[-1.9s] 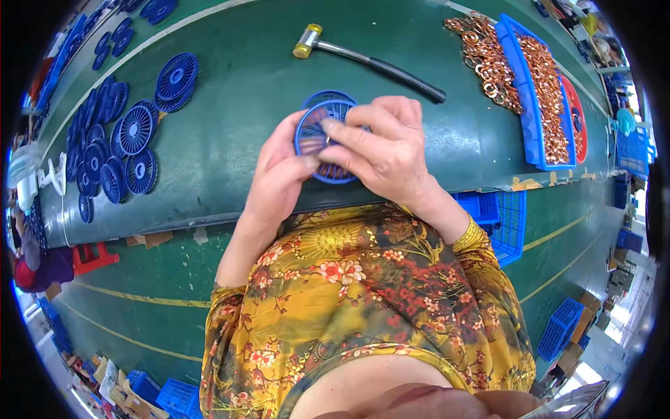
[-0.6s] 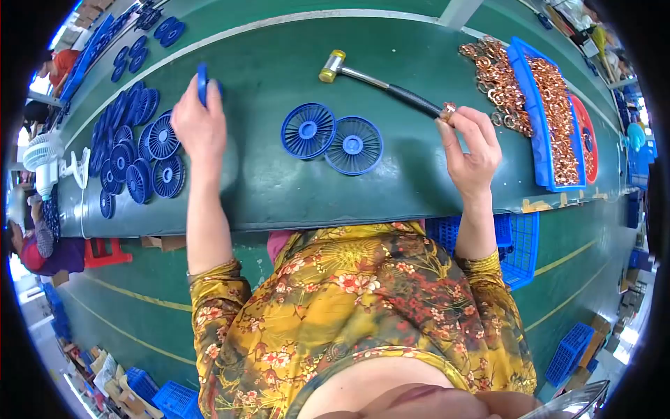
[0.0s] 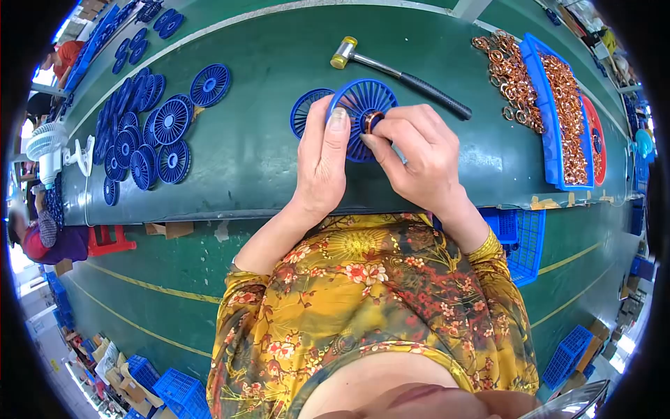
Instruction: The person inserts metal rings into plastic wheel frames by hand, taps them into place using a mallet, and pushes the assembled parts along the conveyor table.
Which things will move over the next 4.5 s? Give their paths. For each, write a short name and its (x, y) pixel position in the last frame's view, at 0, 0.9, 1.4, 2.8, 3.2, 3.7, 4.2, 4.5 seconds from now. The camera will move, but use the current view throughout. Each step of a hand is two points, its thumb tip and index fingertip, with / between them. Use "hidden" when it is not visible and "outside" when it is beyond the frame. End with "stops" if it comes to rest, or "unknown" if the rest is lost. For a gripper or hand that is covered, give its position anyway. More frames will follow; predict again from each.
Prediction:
blue spoked plastic wheel: (363, 119) (370, 155) (277, 112) (276, 137) stops
blue spoked plastic wheel: (210, 85) (210, 85) (210, 85) (395, 119) (408, 128) (429, 170) (433, 142) (438, 143)
copper-coloured metal ring: (371, 123) (380, 157) hidden hidden hidden hidden hidden hidden
copper-coloured metal ring: hidden hidden hidden (399, 126) (412, 129) (429, 175) hidden hidden
left hand: (337, 112)/(351, 97) (374, 149)/(367, 118) (279, 123)/(266, 101) (383, 135)/(378, 115) (395, 143)/(391, 106) (426, 169)/(421, 136) (428, 173)/(450, 154) (328, 110)/(323, 77)
right hand: (371, 138)/(383, 134) (389, 164)/(382, 135) (498, 110)/(503, 115) (398, 141)/(405, 135) (409, 143)/(426, 123) (435, 180)/(434, 161) (516, 116)/(520, 120) (507, 120)/(509, 128)

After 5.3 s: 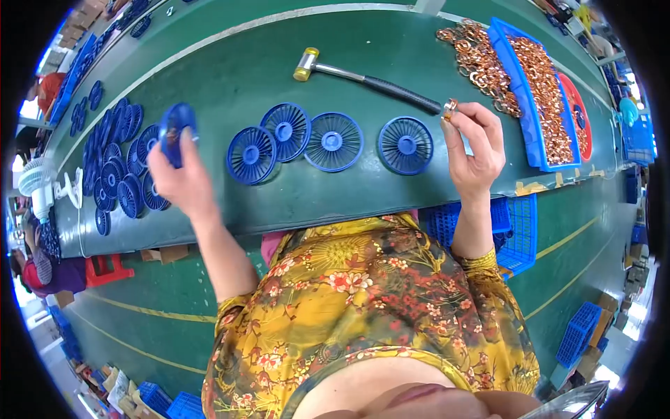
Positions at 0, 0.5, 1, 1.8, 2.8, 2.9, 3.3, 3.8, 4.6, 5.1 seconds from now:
blue spoked plastic wheel: (178, 134) (336, 133) (331, 122) (204, 138) (209, 155) stops
blue spoked plastic wheel: (154, 191) (154, 191) (154, 191) (154, 191) (146, 187) (156, 172) (324, 131) (324, 131) (328, 153) (229, 145)
copper-coloured metal ring: (449, 109) (349, 143) (338, 125) (213, 137) hidden hidden hidden hidden hidden hidden
copper-coloured metal ring: hidden hidden hidden hidden (470, 93) (458, 95) (348, 144) (333, 135) (329, 149) (234, 145)
left hand: (187, 131)/(170, 136) (300, 122)/(314, 116) (330, 145)/(315, 125) (216, 142)/(191, 129) (142, 186)/(139, 186) (149, 177)/(148, 172) (293, 129)/(309, 115) (319, 150)/(310, 134) (323, 151)/(318, 125) (226, 147)/(208, 134)
right hand: (444, 121)/(452, 114) (349, 158)/(357, 152) (340, 138)/(347, 125) (484, 97)/(497, 92) (468, 103)/(472, 98) (455, 108)/(459, 103) (351, 158)/(355, 152) (335, 148)/(338, 141) (336, 167)/(332, 142) (428, 120)/(434, 96)

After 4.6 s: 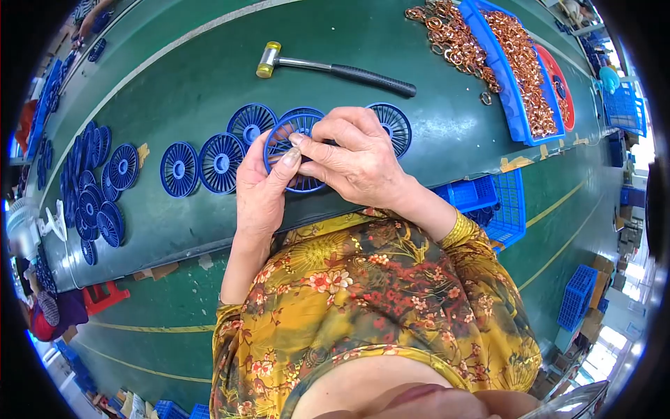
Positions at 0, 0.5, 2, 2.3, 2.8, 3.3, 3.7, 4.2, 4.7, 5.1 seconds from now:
yellow-headed mallet with black grip: (331, 68) (331, 68) (331, 68) (331, 68) (331, 68) (331, 68) (331, 68) (353, 63) (496, 128) (478, 144)
blue spoked plastic wheel: (299, 154) (196, 159) (148, 193) stops
blue spoked plastic wheel: (109, 225) (109, 225) (128, 192) (283, 137) (301, 152) (326, 183) (332, 183) (424, 185) (439, 132) (408, 102)
copper-coloured metal ring: (299, 150) (201, 158) hidden hidden hidden hidden hidden hidden hidden hidden
copper-coloured metal ring: hidden hidden (418, 105) (335, 149) (307, 150) (323, 187) (332, 181) hidden hidden hidden
left hand: (294, 152)/(285, 124) (192, 163)/(172, 151) (134, 193)/(129, 193) (251, 143)/(255, 128) (294, 152)/(279, 128) (314, 175)/(310, 144) (329, 179)/(315, 146) (390, 199)/(413, 173) (428, 148)/(444, 138) (404, 122)/(413, 81)
right hand: (310, 168)/(302, 142) (403, 104)/(408, 79) (411, 117)/(422, 112) (337, 161)/(342, 157) (314, 163)/(316, 153) (329, 200)/(326, 173) (340, 166)/(336, 146) (384, 83)/(390, 75) (492, 164)/(481, 163) (480, 188)/(475, 173)

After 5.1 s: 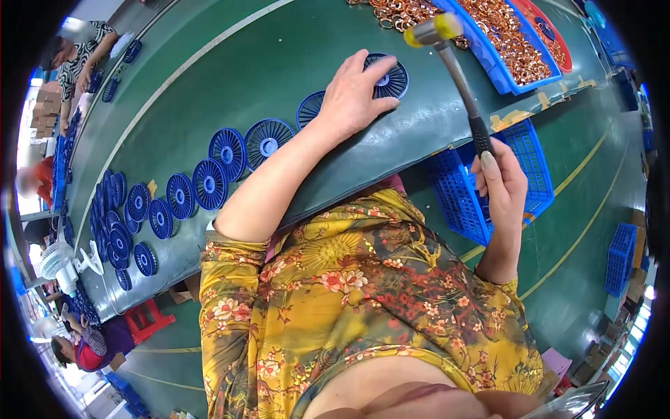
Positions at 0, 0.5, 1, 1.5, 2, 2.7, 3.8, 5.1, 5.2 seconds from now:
yellow-headed mallet with black grip: (469, 105) (437, 97) (449, 110) (391, 131) (387, 135) (349, 151) (320, 140) (300, 201) (302, 211)
blue spoked plastic wheel: (269, 147) (269, 147) (269, 147) (269, 147) (281, 145) (299, 76) stops
blue spoked plastic wheel: (227, 155) (227, 155) (227, 155) (227, 155) (227, 155) (227, 155) (274, 139) (272, 61) (272, 61)
blue spoked plastic wheel: (317, 113) (317, 113) (340, 120) (334, 122) (348, 87) stops
left hand: (392, 103)/(390, 59) (405, 101)/(367, 36) (353, 145)/(328, 68) (354, 142)/(311, 71) (300, 164)/(275, 96) (273, 173)/(231, 101) (283, 172)/(231, 105) (214, 207)/(152, 182) (212, 202)/(157, 176)
right hand: (485, 153)/(477, 138) (465, 140)/(464, 115) (484, 166)/(480, 137) (431, 166)/(423, 139) (432, 171)/(423, 146) (398, 171)/(383, 145) (368, 153)/(355, 132) (348, 196)/(329, 181) (347, 200)/(328, 185)

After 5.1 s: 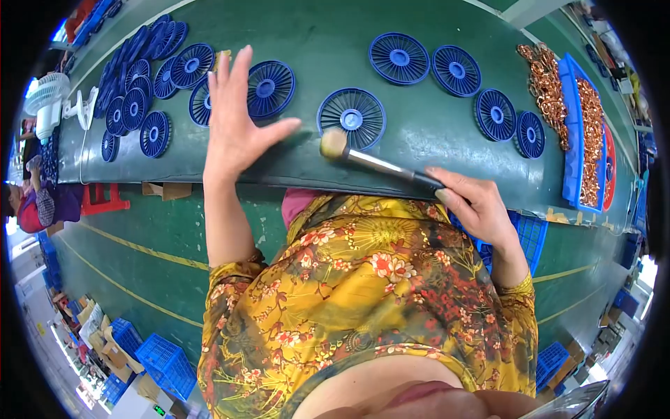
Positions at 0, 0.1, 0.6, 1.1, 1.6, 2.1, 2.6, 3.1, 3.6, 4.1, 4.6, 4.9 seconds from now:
yellow-headed mallet with black grip: (398, 172) (391, 180) (424, 96) (361, 132) (361, 147) (352, 114) (473, 137) (431, 59) (444, 13) (439, 38) stops
blue spoked plastic wheel: (456, 70) (456, 70) (456, 70) (456, 70) (456, 70) (456, 70) (456, 70) (445, 17) outside stops
blue spoked plastic wheel: (352, 118) (352, 118) (352, 118) (352, 118) (352, 118) (352, 118) (352, 118) (397, 17) outside stops
blue spoked plastic wheel: (495, 114) (495, 114) (495, 114) (495, 114) (495, 114) (495, 114) (495, 114) (433, 57) outside stops
blue spoked plastic wheel: (267, 89) (268, 88) (309, 114) (316, 113) (336, 54) (336, 54) (336, 54) (338, 10) outside stops
blue spoked plastic wheel: (205, 103) (205, 103) (205, 103) (205, 103) (227, 102) (282, 112) (300, 114) (380, 59) outside outside stops
blue spoked plastic wheel: (530, 134) (530, 134) (530, 134) (530, 134) (530, 134) (530, 134) (530, 134) (480, 55) outside stops
blue spoked plastic wheel: (193, 65) (193, 65) (193, 65) (193, 65) (193, 65) (193, 65) (193, 65) (193, 65) (193, 65) (193, 65) (231, 91) (272, 89)
left hand: (295, 120)/(250, 48) (288, 112)/(251, 47) (335, 140)/(300, 67) (334, 140)/(274, 63) (252, 105)/(198, 85) (306, 129)/(241, 84) (330, 140)/(288, 83) (395, 70)/(396, 31) outside outside (293, 82)/(270, 57) (253, 35)/(234, 14)
right hand: (441, 195)/(432, 171) (435, 196)/(426, 173) (463, 157)/(457, 123) (413, 159)/(403, 131) (405, 164)/(397, 145) (403, 146)/(392, 117) (491, 157)/(507, 155) (452, 80)/(470, 73) (460, 37)/(472, 41) (515, 60)/(521, 56) (511, 61)/(518, 64) (499, 63)/(506, 56)

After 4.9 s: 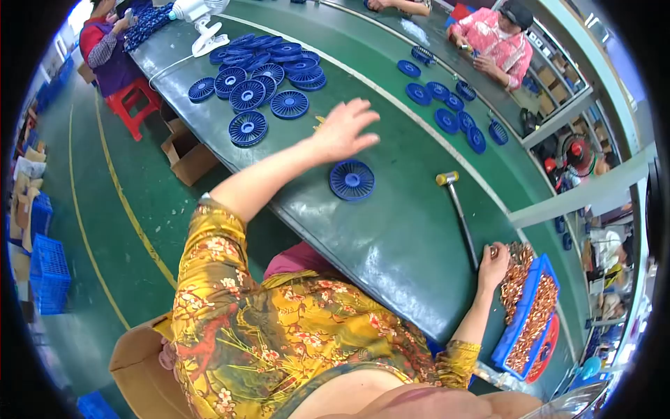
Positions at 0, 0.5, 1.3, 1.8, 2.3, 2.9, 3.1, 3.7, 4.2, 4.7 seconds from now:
blue spoked plastic wheel: hidden hidden (327, 104) (327, 104) (327, 104) (327, 104) (327, 104) (313, 99) (326, 77) (428, 250)
bunch of blue plastic wheels: (301, 69) (303, 71) (321, 110) stops
copper-coloured metal ring: (494, 251) (496, 253) (494, 251) (495, 251) (495, 252) (493, 253) (491, 255) (482, 264) (471, 276) (458, 277)
left hand: (373, 141)/(375, 117) (330, 61)/(314, 53) (331, 113)/(384, 4) unknown
right hand: (488, 247)/(496, 244) (490, 247)/(494, 246) (491, 246)/(494, 243) (489, 246)/(493, 243) (489, 247)/(493, 244) (492, 250)/(496, 248) (494, 250)/(494, 252) (461, 267)/(468, 254) (466, 284)/(473, 280) (447, 284)/(462, 285)

